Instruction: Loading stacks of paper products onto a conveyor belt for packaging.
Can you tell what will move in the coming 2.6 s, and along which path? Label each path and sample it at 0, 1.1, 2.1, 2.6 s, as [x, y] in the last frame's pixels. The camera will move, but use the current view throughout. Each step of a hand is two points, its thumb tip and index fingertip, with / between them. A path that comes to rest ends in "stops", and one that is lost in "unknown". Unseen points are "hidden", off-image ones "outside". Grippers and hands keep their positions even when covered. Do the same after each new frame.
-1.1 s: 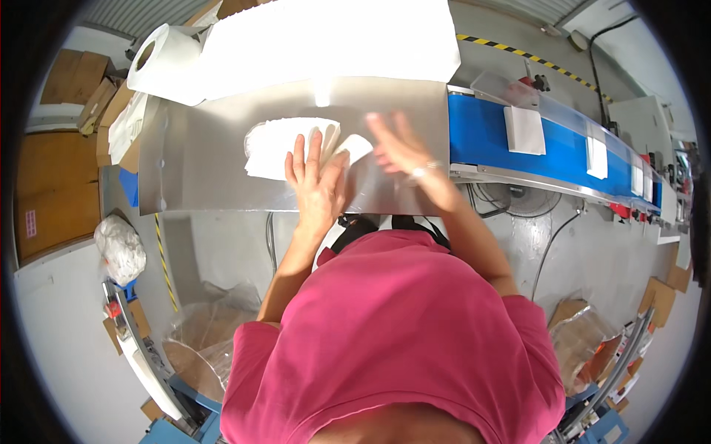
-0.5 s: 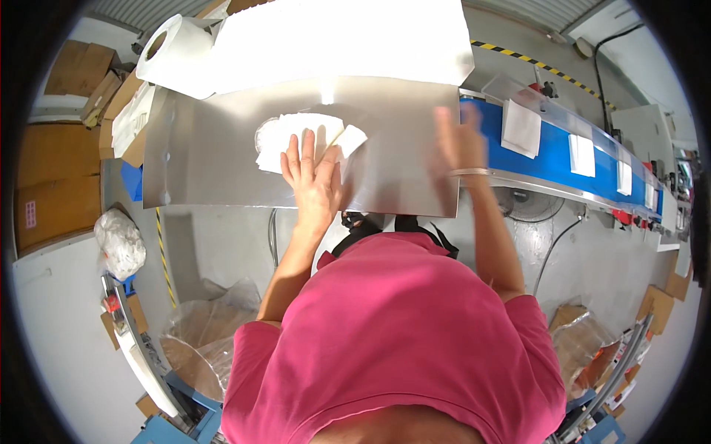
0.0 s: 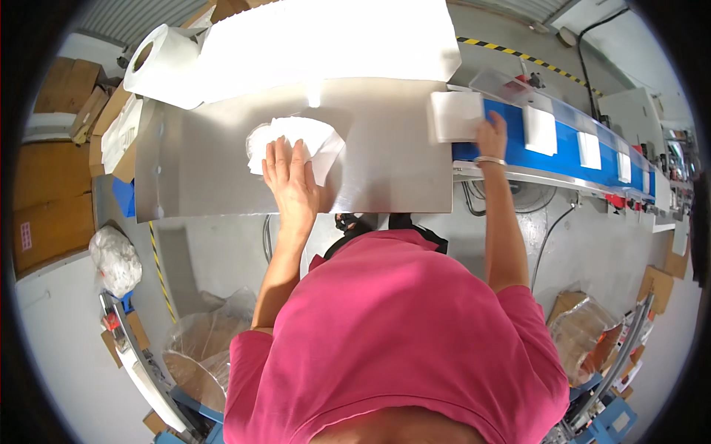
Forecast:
white folded paper stack: [457, 117] [644, 170] stops
white folded paper stack: [328, 158] [521, 127] stops
white folded paper stack: hidden [327, 146] [557, 136] [557, 136]
white folded paper stack: hidden [291, 138] [412, 145] [510, 130]
left hand: [305, 166]/[298, 141] [313, 169]/[316, 154] [395, 170]/[409, 146] [403, 154]/[397, 124]
right hand: [478, 122]/[488, 114] [369, 124]/[391, 116] [433, 143]/[418, 132] [533, 129]/[547, 120]

